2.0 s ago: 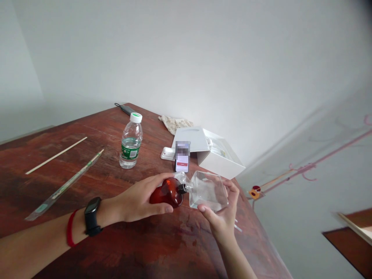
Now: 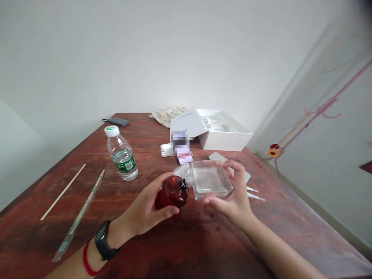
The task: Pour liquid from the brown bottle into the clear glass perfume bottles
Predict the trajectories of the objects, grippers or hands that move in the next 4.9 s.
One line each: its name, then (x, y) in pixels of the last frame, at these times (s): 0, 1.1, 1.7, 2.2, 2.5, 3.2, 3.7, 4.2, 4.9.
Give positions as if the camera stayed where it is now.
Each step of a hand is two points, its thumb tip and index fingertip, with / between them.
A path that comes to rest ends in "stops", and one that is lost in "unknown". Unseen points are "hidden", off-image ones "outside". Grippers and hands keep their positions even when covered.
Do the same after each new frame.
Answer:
left hand: (180, 210)/(175, 175) (183, 217)/(176, 175) (185, 220)/(178, 177) (185, 222)/(177, 177) (186, 222)/(177, 177) (186, 224)/(178, 178) stops

